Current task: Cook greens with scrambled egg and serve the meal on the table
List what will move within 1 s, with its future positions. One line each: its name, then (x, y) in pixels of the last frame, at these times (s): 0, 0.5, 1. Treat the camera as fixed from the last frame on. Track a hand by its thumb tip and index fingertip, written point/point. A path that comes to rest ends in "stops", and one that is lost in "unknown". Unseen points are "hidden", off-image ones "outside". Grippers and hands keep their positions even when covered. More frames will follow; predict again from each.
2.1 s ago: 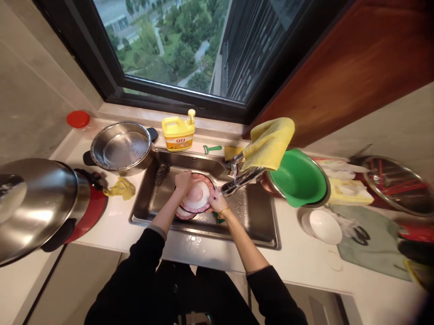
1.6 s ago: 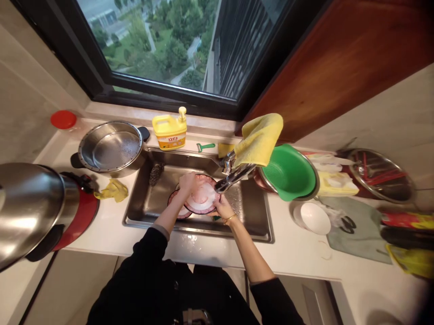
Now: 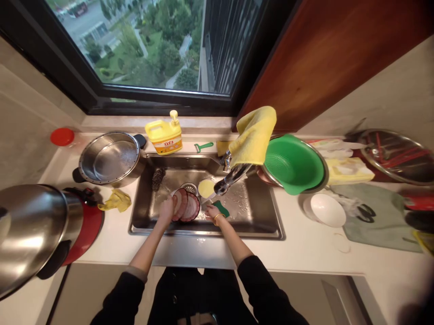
pink and white patterned plate: (178, 204) (184, 200) (180, 193)
left hand: (173, 200)/(171, 197) (174, 205)/(175, 197) (170, 204)/(170, 188)
right hand: (204, 202)/(204, 202) (225, 182)/(221, 183) (233, 178)/(231, 178)

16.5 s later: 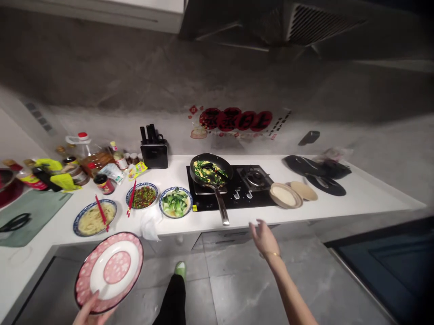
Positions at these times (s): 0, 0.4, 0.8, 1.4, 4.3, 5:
pink and white patterned plate: (111, 272) (161, 220) (179, 212) (184, 212) (172, 176) (171, 177)
black spatula: (218, 173) (223, 171) (224, 164) (221, 164) (224, 161) (231, 162)
scrambled egg with greens: (210, 172) (210, 172) (211, 171) (213, 174) (217, 174) (218, 174)
left hand: (107, 276)/(109, 270) (152, 223)/(152, 221) (174, 213)/(170, 211) (179, 212)/(176, 211) (168, 177)/(164, 176) (228, 196)/(226, 207)
right hand: (250, 226)/(253, 221) (231, 184)/(233, 179) (234, 174)/(231, 172) (230, 170)/(226, 168) (238, 169)/(238, 170) (242, 168)/(240, 170)

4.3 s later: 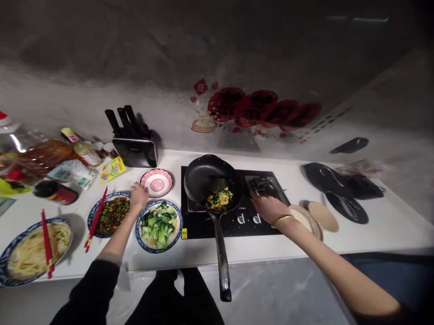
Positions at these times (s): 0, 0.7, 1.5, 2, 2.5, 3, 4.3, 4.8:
black spatula: (234, 189) (244, 198) (237, 203) (233, 205) (244, 200) (246, 201) (173, 180) (219, 177)
scrambled egg with greens: (219, 199) (221, 202) (208, 195) (201, 191) (206, 186) (207, 187) (196, 188) (196, 188)
left hand: (149, 188)/(145, 186) (231, 246)/(225, 257) (223, 244)/(224, 260) (223, 241)/(224, 258) (223, 241)/(224, 258) (224, 241)/(225, 258) (142, 211)/(143, 209) (190, 224)/(191, 233)

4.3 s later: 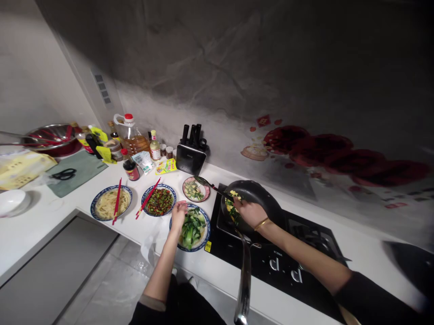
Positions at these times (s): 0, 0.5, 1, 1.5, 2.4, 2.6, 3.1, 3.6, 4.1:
black spatula: (217, 190) (265, 201) (262, 223) (293, 239) (279, 227) (287, 232) (228, 198) (214, 199) (280, 213)
scrambled egg with greens: (233, 206) (233, 206) (236, 211) (240, 217) (243, 202) (247, 203) (237, 200) stops
left hand: (185, 204)/(185, 203) (224, 233)/(221, 243) (254, 268)/(252, 285) (252, 266)/(248, 282) unknown
right hand: (235, 205)/(234, 199) (298, 227)/(294, 231) (296, 254)/(277, 236) (331, 256)/(331, 258) (313, 260)/(305, 256) (324, 270)/(317, 267) (248, 212)/(245, 210) (237, 215)/(227, 204) (306, 242)/(298, 228)

